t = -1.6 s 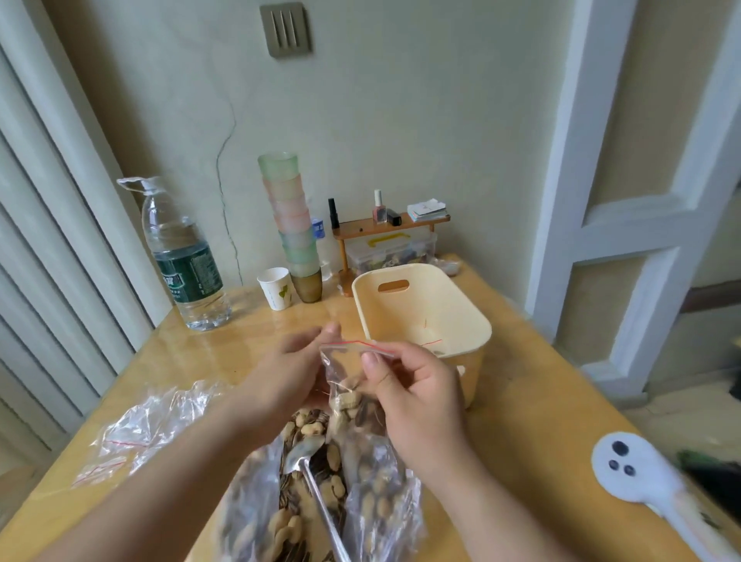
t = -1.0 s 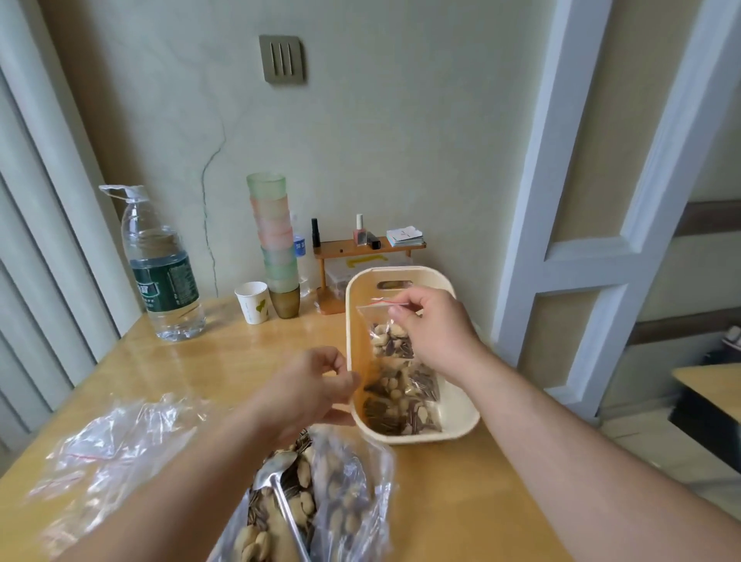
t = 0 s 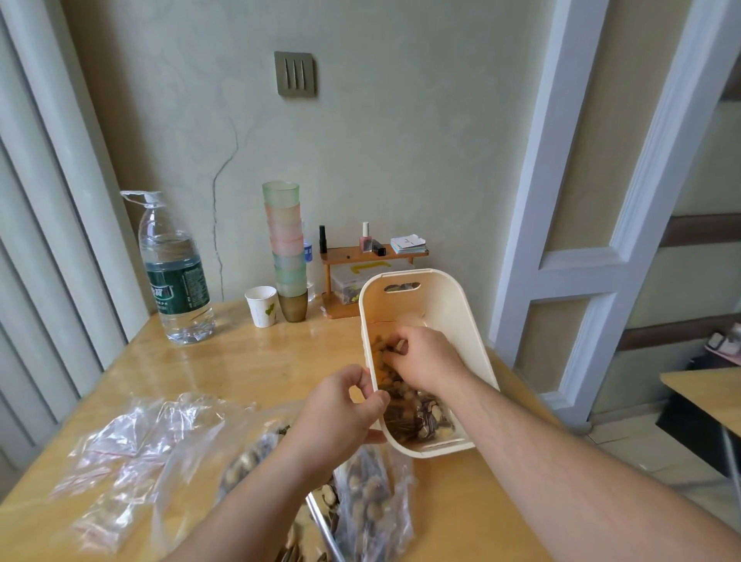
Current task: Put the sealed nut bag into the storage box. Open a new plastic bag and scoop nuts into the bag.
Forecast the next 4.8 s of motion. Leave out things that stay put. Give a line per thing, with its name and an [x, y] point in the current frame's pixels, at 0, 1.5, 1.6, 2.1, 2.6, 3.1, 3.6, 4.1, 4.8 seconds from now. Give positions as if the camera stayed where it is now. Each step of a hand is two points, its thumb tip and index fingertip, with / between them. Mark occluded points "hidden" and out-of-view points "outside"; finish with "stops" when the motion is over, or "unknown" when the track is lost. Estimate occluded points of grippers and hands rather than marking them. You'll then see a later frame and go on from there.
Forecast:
cream plastic storage box: [426, 363] [407, 361] stops
small clear zip bag with red strip: hidden hidden hidden hidden [239, 355] [312, 406] [303, 423] [306, 421] [301, 427]
left hand: [385, 391]/[369, 403] [325, 371]/[316, 384] [268, 390]/[264, 398] [187, 453]/[198, 437] [223, 359]/[224, 381] [300, 445]/[297, 452] [293, 439]/[292, 443] [266, 423]/[265, 391] [268, 428]/[275, 404]
right hand: [386, 351]/[385, 345] [321, 453]/[306, 448] [303, 453]/[289, 451] [276, 456]/[258, 439] [280, 429]/[279, 414] [307, 437]/[301, 448] [319, 413]/[319, 414] [342, 394]/[336, 415] [333, 406]/[332, 403]

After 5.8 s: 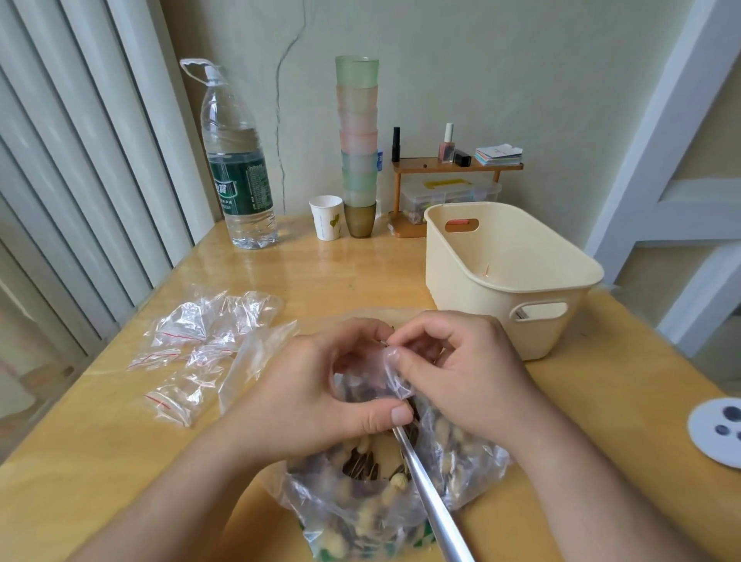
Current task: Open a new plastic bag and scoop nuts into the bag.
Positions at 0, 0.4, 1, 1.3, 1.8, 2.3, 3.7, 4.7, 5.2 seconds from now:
small clear zip bag with red strip: [372, 373] [381, 367] [374, 368] [368, 350] [349, 324] [347, 307] [334, 332] [328, 371] [328, 376]
long metal ladle: [417, 469] [417, 469] [417, 469] [417, 469] [407, 411] [448, 356] [421, 371] [434, 326] [455, 342]
left hand: [409, 413]/[397, 338] [415, 398]/[400, 333] [414, 388]/[406, 326] [395, 366]/[385, 320] [372, 331]/[368, 312] [360, 307]/[369, 292] [352, 319]/[361, 312] [365, 342]/[357, 371] [346, 345]/[346, 375]
right hand: [391, 353]/[392, 344] [398, 341]/[402, 336] [391, 342]/[401, 331] [424, 351]/[405, 350] [377, 418]/[364, 409] [377, 349]/[358, 341] [394, 355]/[387, 363] [411, 374]/[426, 413] [415, 366]/[411, 395]

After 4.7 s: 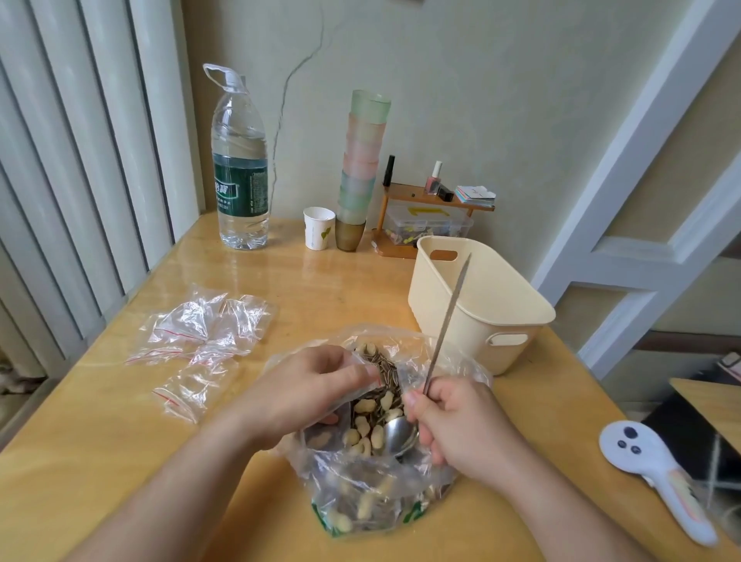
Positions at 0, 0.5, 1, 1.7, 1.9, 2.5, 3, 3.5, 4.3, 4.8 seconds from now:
small clear zip bag with red strip: [345, 382] [348, 387] [366, 378] [349, 348] [360, 356] [378, 377] [377, 374] [381, 370] [377, 372] [374, 375]
long metal ladle: [437, 353] [450, 367] [446, 350] [460, 290] [490, 288] [484, 296] [472, 323] [492, 339] [504, 331] [492, 310]
left hand: [382, 362]/[365, 383] [370, 364]/[357, 386] [391, 357]/[384, 373] [376, 352]/[363, 334] [384, 369]/[366, 333] [412, 392]/[382, 358] [408, 384]/[377, 352] [409, 382]/[375, 350] [395, 385]/[376, 350] [392, 397]/[376, 327]
right hand: [408, 389]/[418, 422] [410, 381]/[405, 405] [411, 367]/[412, 413] [431, 306]/[426, 329] [460, 297]/[450, 313] [449, 320]/[445, 329] [434, 337]/[436, 348] [434, 337]/[432, 343] [450, 328]/[442, 337] [447, 330]/[444, 341]

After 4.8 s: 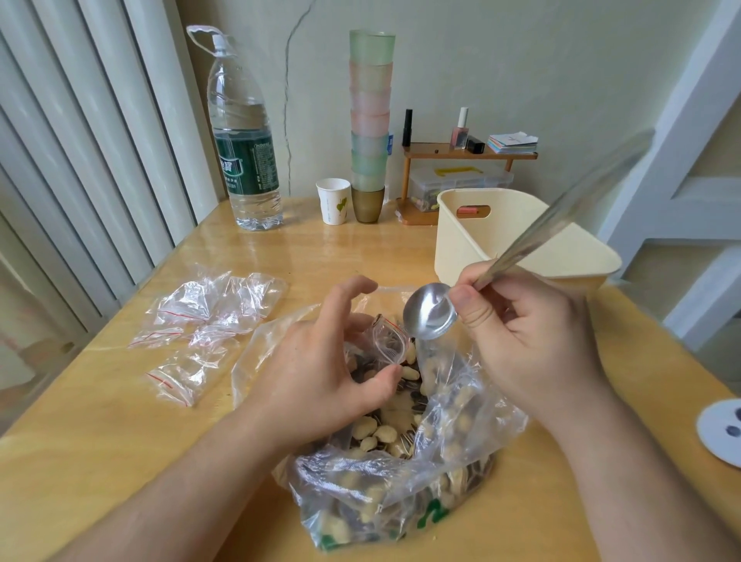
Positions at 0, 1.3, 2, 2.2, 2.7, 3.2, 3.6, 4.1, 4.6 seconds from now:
small clear zip bag with red strip: [377, 348] [377, 351] [345, 360] [319, 363] [328, 368] [315, 346] [328, 377] [328, 371] [323, 335]
long metal ladle: [521, 248] [488, 254] [453, 289] [414, 310] [400, 326] [446, 295] [407, 318] [409, 338] [486, 258]
left hand: [401, 374]/[376, 289] [405, 388]/[390, 299] [378, 350]/[367, 342] [349, 348]/[339, 334] [367, 343]/[343, 347] [342, 322]/[325, 331] [350, 365]/[356, 354] [347, 343]/[358, 343] [335, 314]/[345, 320]
right hand: [462, 284]/[463, 299] [447, 297]/[442, 312] [427, 324]/[429, 346] [403, 359]/[425, 374] [365, 376]/[370, 391] [417, 329]/[418, 349] [381, 364]/[388, 375] [362, 382]/[370, 402] [440, 290]/[437, 306]

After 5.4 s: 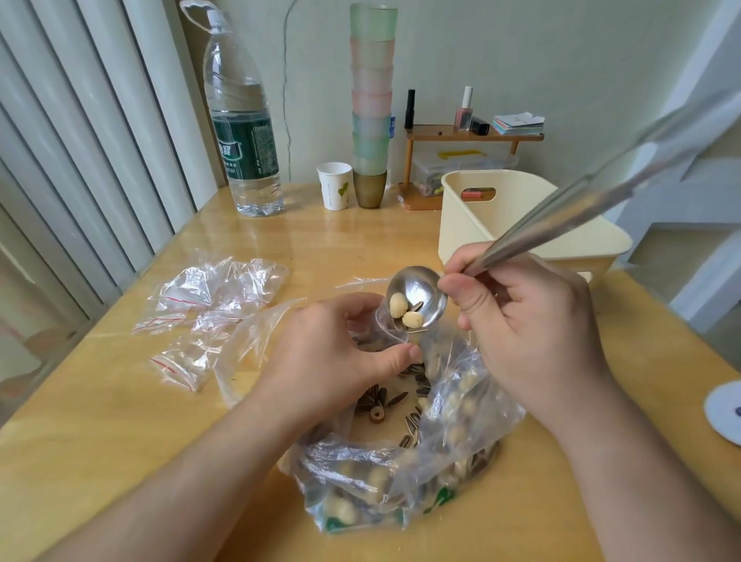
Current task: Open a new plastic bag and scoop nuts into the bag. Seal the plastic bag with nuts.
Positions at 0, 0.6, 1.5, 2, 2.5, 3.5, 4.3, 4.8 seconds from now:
small clear zip bag with red strip: [381, 330] [385, 328] [332, 302] [372, 342] [397, 326] [387, 312] [389, 329] [389, 330]
long metal ladle: [521, 240] [540, 288] [428, 424] [436, 442] stops
left hand: [419, 349]/[390, 302] [413, 340]/[386, 306] [312, 258]/[356, 276] [347, 278]/[410, 279] [413, 345]/[417, 311] [360, 281]/[366, 287] [382, 301]/[379, 302] [380, 303]/[377, 301]
right hand: [452, 270]/[454, 277] [442, 275]/[444, 275] [406, 359]/[370, 350] [410, 325]/[396, 301] [424, 299]/[423, 293] [423, 290]/[426, 288] [409, 297]/[410, 293] [406, 301]/[406, 295]

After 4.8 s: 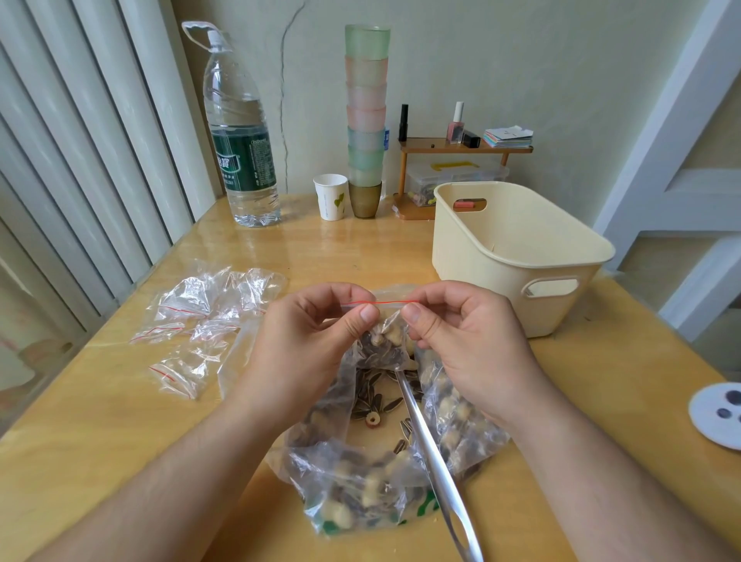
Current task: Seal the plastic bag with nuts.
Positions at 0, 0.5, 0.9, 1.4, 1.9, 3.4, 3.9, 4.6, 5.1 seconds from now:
left hand: [374, 310]/[372, 308] [374, 311]/[371, 308] [378, 313]/[376, 305] [367, 304]/[368, 303] [369, 301]/[372, 304] [387, 319]/[388, 324] [374, 314]/[376, 308] [350, 301]/[365, 312] [360, 302]/[367, 305]

